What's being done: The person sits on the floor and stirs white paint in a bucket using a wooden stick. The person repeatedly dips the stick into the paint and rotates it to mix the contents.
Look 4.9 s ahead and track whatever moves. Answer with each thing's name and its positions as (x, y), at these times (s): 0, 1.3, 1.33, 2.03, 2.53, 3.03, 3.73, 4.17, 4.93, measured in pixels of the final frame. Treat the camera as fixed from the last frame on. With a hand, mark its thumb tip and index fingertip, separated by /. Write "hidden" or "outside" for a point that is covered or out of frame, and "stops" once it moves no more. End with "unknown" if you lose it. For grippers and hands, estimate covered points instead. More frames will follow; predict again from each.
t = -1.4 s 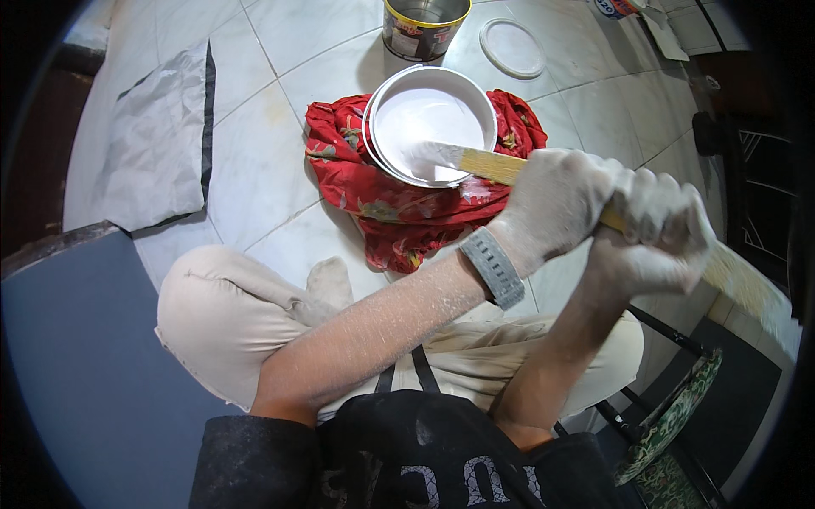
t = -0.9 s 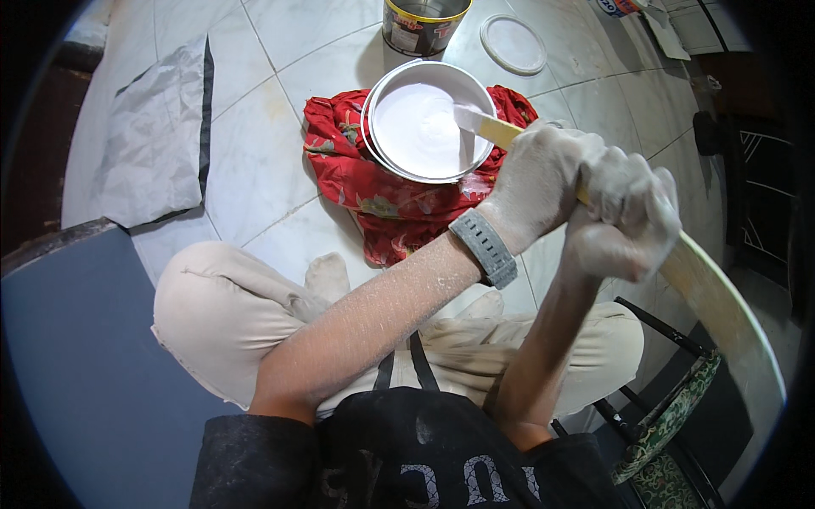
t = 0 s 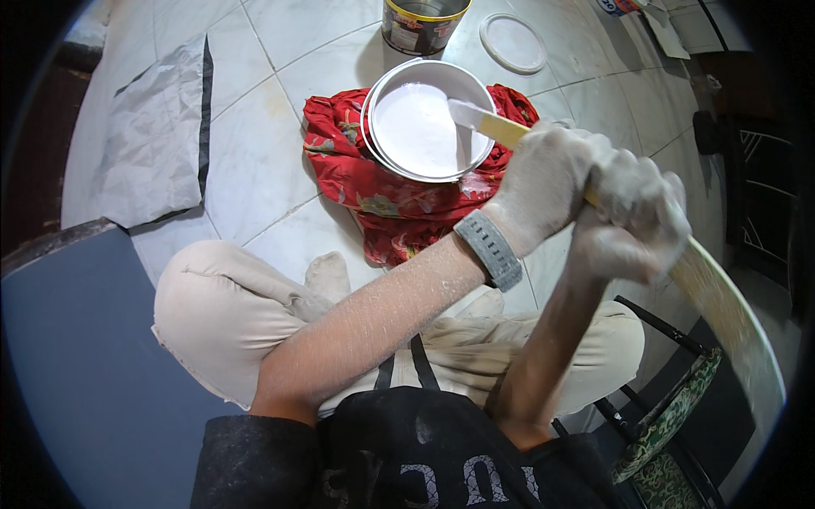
long flat wooden stirring stick: (592, 196) (575, 188) (579, 191) (571, 178) (621, 221) (651, 239) (627, 234) (577, 181) (632, 241)
left hand: (601, 183)/(598, 173) (576, 185)/(571, 174) (579, 187)/(573, 177) (581, 172)/(577, 164) (619, 207)/(620, 198) (712, 317)/(703, 302) (635, 215)/(632, 209) (597, 175)/(590, 164) (661, 227)/(654, 223)
right hand: (673, 197)/(647, 221) (652, 162)/(636, 197) (657, 168)/(641, 200) (642, 155)/(624, 188) (705, 219)/(679, 245) (760, 389)/(733, 401) (721, 240)/(694, 265) (644, 162)/(631, 199) (742, 309)/(713, 318)

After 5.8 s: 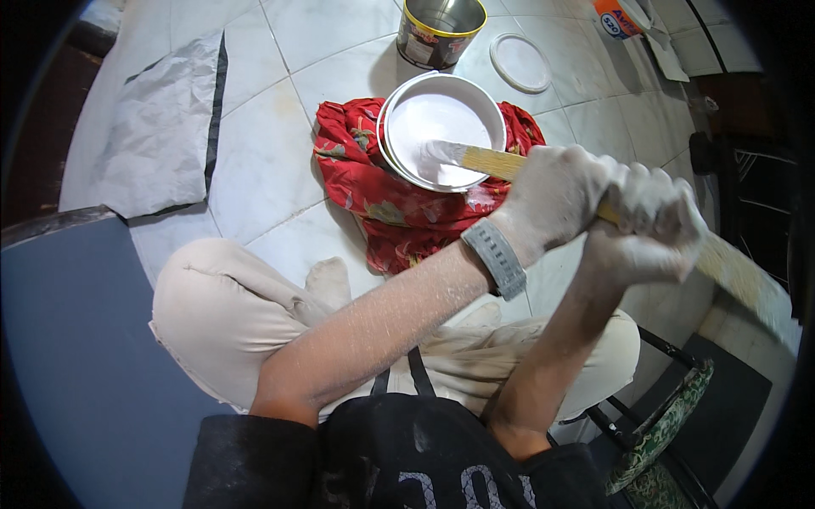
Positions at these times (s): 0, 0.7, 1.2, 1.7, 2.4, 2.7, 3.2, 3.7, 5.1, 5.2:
long flat wooden stirring stick: (607, 213) (581, 192) (607, 215) (584, 198) (571, 185) (596, 204) (624, 225) (634, 248) (578, 191) (588, 197)
left hand: (605, 199)/(600, 190) (582, 197)/(577, 184) (614, 198)/(607, 188) (582, 193)/(580, 181) (579, 184)/(576, 176) (589, 198)/(586, 189) (692, 289)/(684, 279) (702, 315)/(692, 306) (579, 190)/(574, 178) (591, 193)/(588, 178)
right hand: (688, 200)/(665, 228) (650, 165)/(636, 197) (686, 226)/(661, 246) (657, 172)/(642, 204) (633, 161)/(621, 193) (669, 184)/(652, 214) (752, 365)/(728, 376) (751, 385)/(729, 399) (647, 170)/(631, 201) (661, 187)/(644, 215)

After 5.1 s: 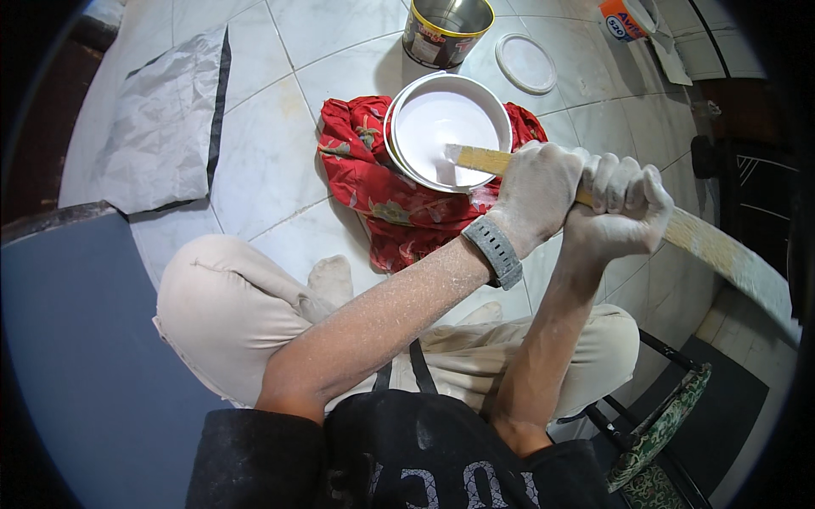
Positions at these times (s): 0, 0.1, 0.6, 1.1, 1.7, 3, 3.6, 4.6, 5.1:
long flat wooden stirring stick: (583, 196) (594, 203) (576, 187) (590, 197) (581, 187) (577, 189) (582, 191) (571, 185) (570, 184)
left hand: (584, 194)/(580, 182) (596, 198)/(593, 183) (592, 181)/(585, 171) (594, 188)/(592, 179) (592, 187)/(587, 174) (584, 181)/(581, 172) (575, 181)/(571, 174) (574, 177)/(568, 169) (586, 175)/(579, 168)
right hand: (652, 178)/(636, 207) (666, 196)/(648, 222) (636, 157)/(624, 193) (668, 191)/(647, 216) (645, 159)/(630, 194) (654, 173)/(631, 207) (650, 155)/(634, 197) (641, 157)/(622, 193) (628, 157)/(614, 194)

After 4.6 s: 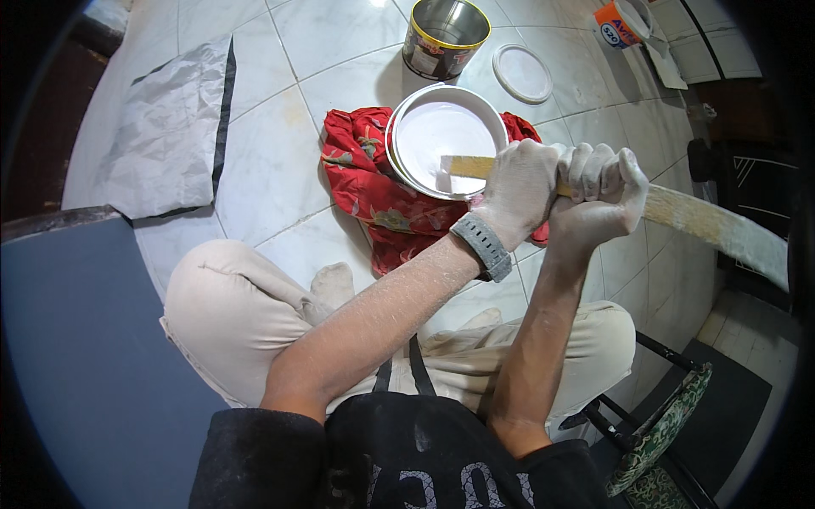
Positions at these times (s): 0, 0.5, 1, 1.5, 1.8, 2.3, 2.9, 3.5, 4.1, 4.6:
long flat wooden stirring stick: (563, 188) (562, 188) (557, 181) (553, 154) (552, 152) (659, 202) (557, 158) (658, 193) (558, 167) (568, 171)
left hand: (566, 181)/(561, 174) (578, 178)/(571, 172) (564, 176)/(561, 165) (418, 41)/(459, 30) (431, 40)/(470, 24) (481, 17)/(562, 9) (446, 45)/(498, 29) (535, 34)/(595, 30) (444, 84)/(464, 71) (497, 111)/(500, 86)
right hand: (629, 158)/(612, 193) (615, 159)/(603, 194) (618, 155)/(605, 186) (628, 133)/(616, 169) (621, 125)/(610, 161) (627, 143)/(617, 174) (621, 133)/(610, 169) (584, 140)/(585, 163) (626, 152)/(616, 188) (622, 136)/(613, 176)

